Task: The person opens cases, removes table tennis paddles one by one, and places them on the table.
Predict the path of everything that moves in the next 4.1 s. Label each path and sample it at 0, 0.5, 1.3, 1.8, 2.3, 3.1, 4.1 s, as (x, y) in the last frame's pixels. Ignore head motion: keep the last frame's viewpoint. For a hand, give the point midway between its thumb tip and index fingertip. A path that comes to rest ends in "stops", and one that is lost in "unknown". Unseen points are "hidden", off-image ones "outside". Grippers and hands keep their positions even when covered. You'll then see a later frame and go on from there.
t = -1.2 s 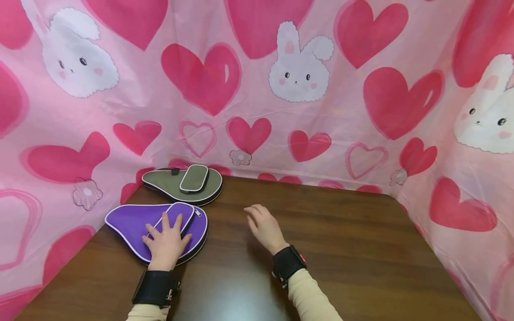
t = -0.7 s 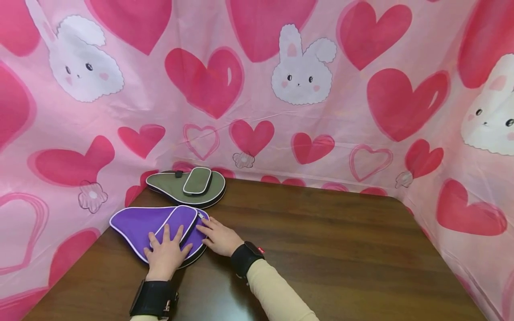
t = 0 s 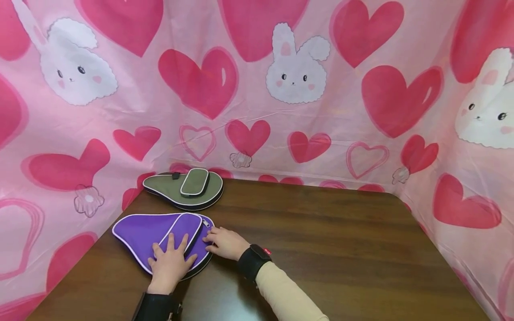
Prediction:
purple paddle case: (167, 243) (192, 245) (246, 240) (268, 238) (277, 235) stops
left hand: (186, 248) (213, 252) (263, 256) (273, 256) (275, 254) (280, 244) (278, 244)
right hand: (200, 248) (225, 250) (275, 260) (284, 268) (283, 270) (304, 253) (299, 283)

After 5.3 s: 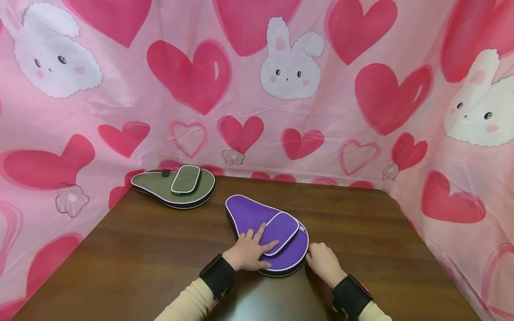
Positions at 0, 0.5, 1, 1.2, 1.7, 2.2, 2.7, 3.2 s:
left hand: (272, 257) (271, 246) unknown
right hand: (309, 259) (313, 256) (304, 271) (297, 277) (304, 269) (308, 249) (308, 244) (299, 268)

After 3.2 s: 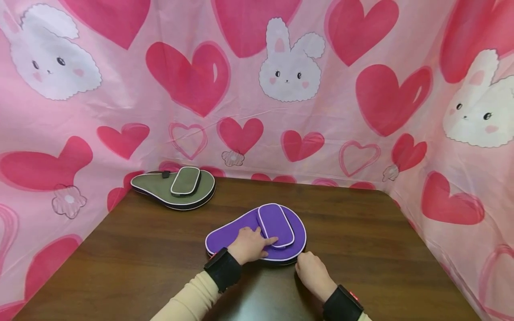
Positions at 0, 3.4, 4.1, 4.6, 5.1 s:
left hand: (270, 250) (260, 247) (271, 247) (269, 244) (263, 244)
right hand: (299, 270) (283, 237) (287, 250) (290, 249) (289, 229)

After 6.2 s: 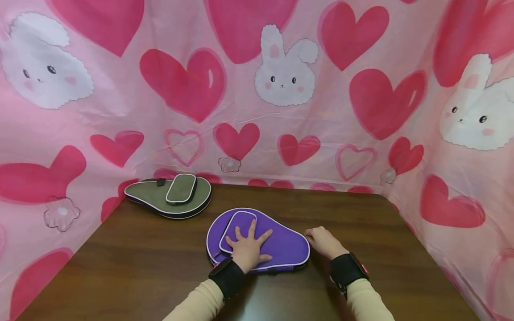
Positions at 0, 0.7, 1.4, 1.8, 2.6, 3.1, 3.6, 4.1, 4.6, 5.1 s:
purple paddle case: (255, 242) (253, 242) (251, 248) (251, 248) (251, 252) (252, 251) (260, 244) (269, 243) (280, 244) (281, 247)
left hand: (268, 247) (264, 249) (265, 252) (265, 252) (289, 270) (287, 273) (279, 273) (272, 262) (273, 265) (272, 269)
right hand: (302, 242) (305, 245) (311, 263) (302, 275) (257, 231) (255, 233) (269, 232) (285, 245) (292, 261) (295, 262)

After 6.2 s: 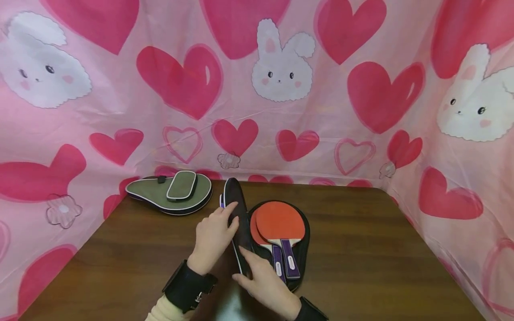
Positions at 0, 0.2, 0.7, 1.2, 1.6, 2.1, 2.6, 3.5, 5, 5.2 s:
purple paddle case: (261, 241) (255, 242) (247, 248) (246, 249) (246, 249) (244, 248) stops
red table tennis paddle: (282, 231) (282, 231) (282, 231) (282, 231) (282, 231) (280, 228) (279, 226) (352, 211) (364, 211) (366, 212)
left hand: (233, 212) (213, 220) (190, 237) (188, 245) (236, 248) (252, 259) stops
right hand: (231, 263) (225, 281) (218, 298) (218, 298) (266, 249) (271, 241) (273, 237) (353, 221) (356, 212) (328, 206)

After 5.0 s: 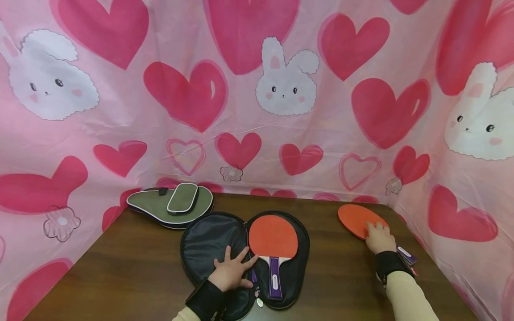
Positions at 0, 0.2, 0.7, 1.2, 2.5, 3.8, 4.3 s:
red table tennis paddle: (274, 247) (274, 247) (274, 247) (274, 248) (326, 231) stops
right hand: (361, 228) (332, 222) (264, 254) (265, 263) (328, 243) (330, 242) (298, 252)

